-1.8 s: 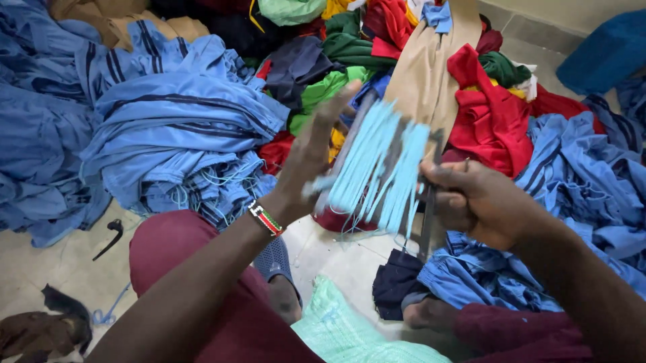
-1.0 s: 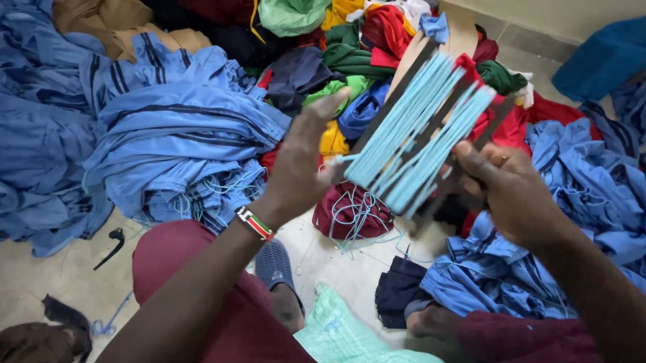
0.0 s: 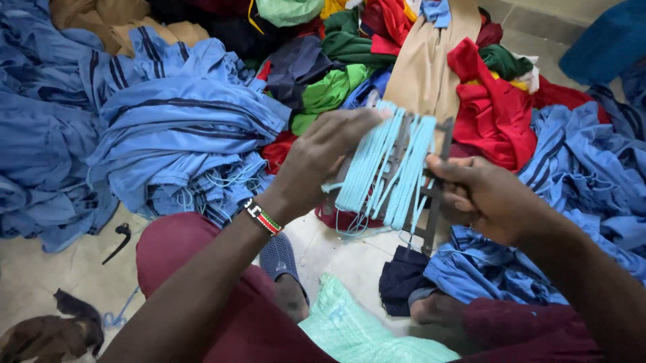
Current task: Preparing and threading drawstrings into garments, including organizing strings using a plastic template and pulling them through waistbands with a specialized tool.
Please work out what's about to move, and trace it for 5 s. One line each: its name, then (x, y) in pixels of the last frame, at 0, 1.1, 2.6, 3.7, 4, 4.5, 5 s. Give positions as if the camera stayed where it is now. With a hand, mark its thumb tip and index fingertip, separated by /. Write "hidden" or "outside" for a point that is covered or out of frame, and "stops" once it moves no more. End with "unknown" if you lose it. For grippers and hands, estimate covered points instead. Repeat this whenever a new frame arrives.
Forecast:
black plastic grid template: (388, 173) (370, 114) (390, 167) (425, 138) (405, 134) (439, 131) (386, 156)
light blue drawstring cord: (386, 166) (366, 116) (384, 165) (419, 138) (405, 134) (431, 136) (382, 152)
left hand: (361, 165)/(375, 120) (346, 134)/(345, 145) (332, 134)/(337, 156) (339, 147)/(347, 96) (361, 152)/(355, 154) (336, 157)/(353, 105) (344, 140)/(345, 153)
right hand: (439, 156)/(448, 183) (441, 166)/(449, 115) (435, 165)/(413, 144) (465, 141)/(459, 175) (462, 151)/(441, 168) (462, 156)/(459, 172) (438, 179)/(440, 132)

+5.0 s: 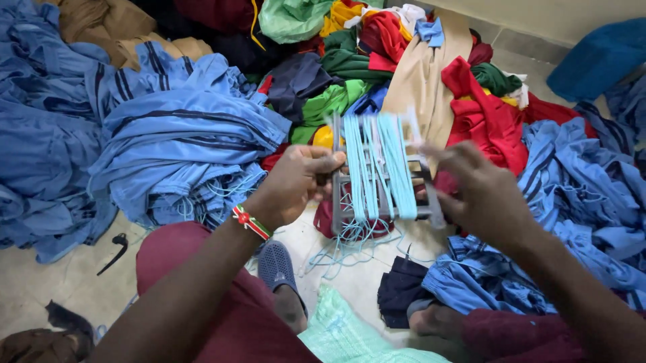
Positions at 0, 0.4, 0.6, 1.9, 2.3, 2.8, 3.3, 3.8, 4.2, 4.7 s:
black plastic grid template: (382, 171) (403, 175) (399, 165) (419, 146) (373, 160) (394, 189) (393, 197) (382, 185) (419, 172) (375, 162)
light blue drawstring cord: (378, 167) (401, 172) (399, 165) (411, 149) (370, 157) (392, 186) (397, 199) (384, 185) (416, 174) (379, 165)
left hand: (342, 157)/(342, 168) (348, 174)/(360, 126) (353, 165)/(353, 162) (331, 172)/(349, 134) (347, 169)/(350, 173) (354, 191)/(366, 158) (345, 176)/(352, 196) (357, 193)/(356, 194) (340, 169)/(349, 193) (350, 177)/(355, 171)
right hand: (432, 193)/(432, 148) (443, 170)/(438, 193) (441, 169)/(444, 192) (446, 159)/(441, 174) (431, 201)/(433, 145) (436, 177)/(436, 200) (422, 203)/(411, 186) (445, 191)/(435, 200) (448, 196)/(440, 196) (436, 205)/(432, 166)

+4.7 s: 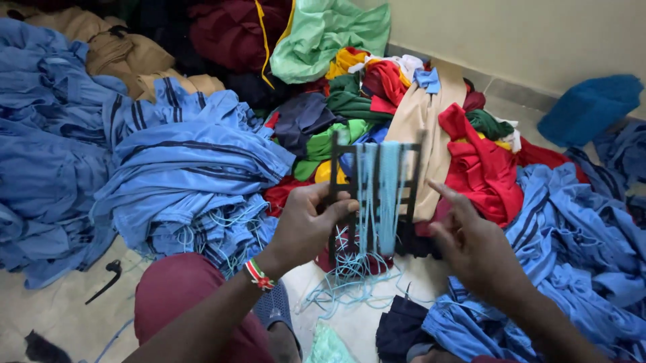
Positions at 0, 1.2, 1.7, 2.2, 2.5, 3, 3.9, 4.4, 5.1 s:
black plastic grid template: (376, 194) (393, 228) (395, 199) (413, 165) (394, 204) (404, 173) (416, 182) (402, 214) (350, 227)
light blue drawstring cord: (378, 197) (405, 226) (406, 198) (426, 175) (396, 202) (415, 177) (425, 183) (409, 209) (363, 229)
left hand: (352, 207)/(356, 201) (337, 209)/(346, 163) (359, 217)/(365, 223) (334, 198)/(347, 176) (357, 200)/(365, 200) (336, 204)/(347, 185) (334, 173)/(364, 206) (369, 208)/(381, 189) (346, 197)/(345, 196)
right hand: (432, 237)/(428, 199) (432, 208)/(431, 230) (444, 201)/(428, 221) (430, 205)/(428, 230) (430, 203)/(417, 220) (422, 209)/(416, 219) (434, 207)/(443, 220) (431, 191)/(434, 232) (418, 226)/(412, 231)

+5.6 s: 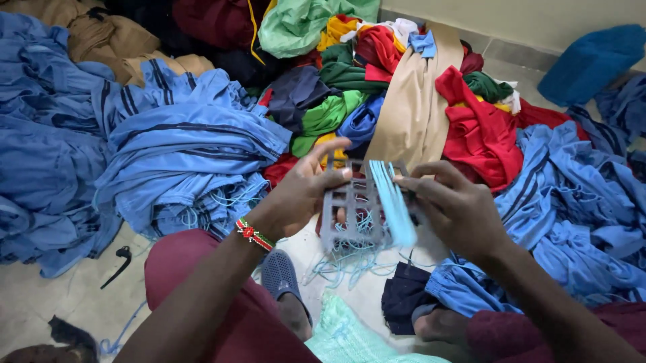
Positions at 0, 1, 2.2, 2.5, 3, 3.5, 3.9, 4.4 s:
black plastic grid template: (368, 207) (419, 132) (413, 169) (367, 193) (364, 190) (339, 132) (376, 158) (404, 191)
light blue drawstring cord: (392, 204) (426, 139) (426, 171) (394, 187) (386, 184) (380, 145) (384, 158) (414, 189)
left hand: (343, 166)/(345, 141) (336, 181)/(334, 130) (359, 179)/(362, 153) (330, 164)/(336, 157) (322, 166)/(326, 159) (284, 138)/(286, 129) (337, 177)/(340, 171) (352, 193)/(359, 144)
right hand: (414, 196)/(404, 184) (429, 174)/(425, 186) (420, 190)/(414, 189) (505, 149)/(500, 137) (443, 177)/(441, 200) (487, 186)/(496, 176) (425, 193)/(423, 150) (439, 175)/(428, 180)

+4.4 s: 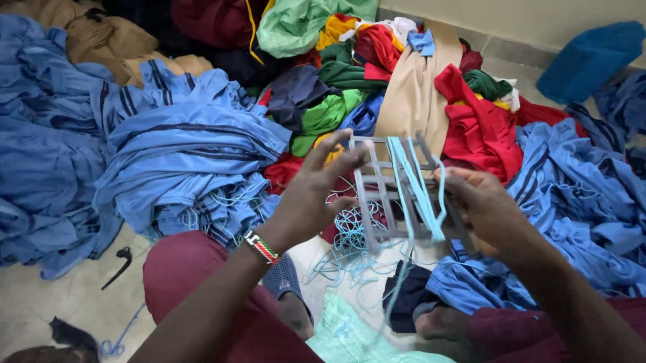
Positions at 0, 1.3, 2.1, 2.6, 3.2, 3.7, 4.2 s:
black plastic grid template: (406, 192) (384, 202) (362, 184) (379, 202) (370, 151) (393, 183) (376, 190)
light blue drawstring cord: (416, 190) (395, 200) (362, 181) (389, 197) (378, 156) (407, 185) (381, 189)
left hand: (355, 193)/(362, 145) (345, 186)/(348, 164) (324, 163)/(328, 150) (341, 181)/(349, 175) (337, 160)/(341, 169) (340, 188)/(356, 145) (344, 176)/(344, 190)
right hand: (441, 176)/(430, 181) (470, 172)/(454, 161) (412, 204)/(412, 161) (423, 190)/(427, 186) (432, 180)/(425, 180) (428, 173)/(422, 201) (412, 210)/(420, 156)

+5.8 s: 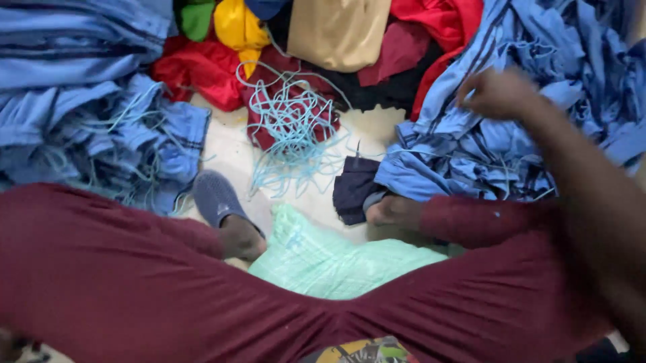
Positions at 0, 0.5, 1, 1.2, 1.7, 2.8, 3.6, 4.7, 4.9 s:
light blue drawstring cord: (291, 131) (291, 131) (257, 93) (229, 119) (240, 139) (242, 125) (256, 146) (278, 31) (284, 30)
thin metal threading tool: hidden hidden hidden hidden (285, 215) (306, 243) (277, 84) (278, 52) (277, 48)
left hand: (42, 91)/(50, 57) (101, 233)/(99, 207) unknown
right hand: (458, 107)/(464, 103) (472, 147)/(494, 144) (400, 30)/(396, 62) (352, 117)/(342, 149) (348, 167)/(335, 210) (326, 202)/(316, 183) (323, 36)/(313, 8) outside outside

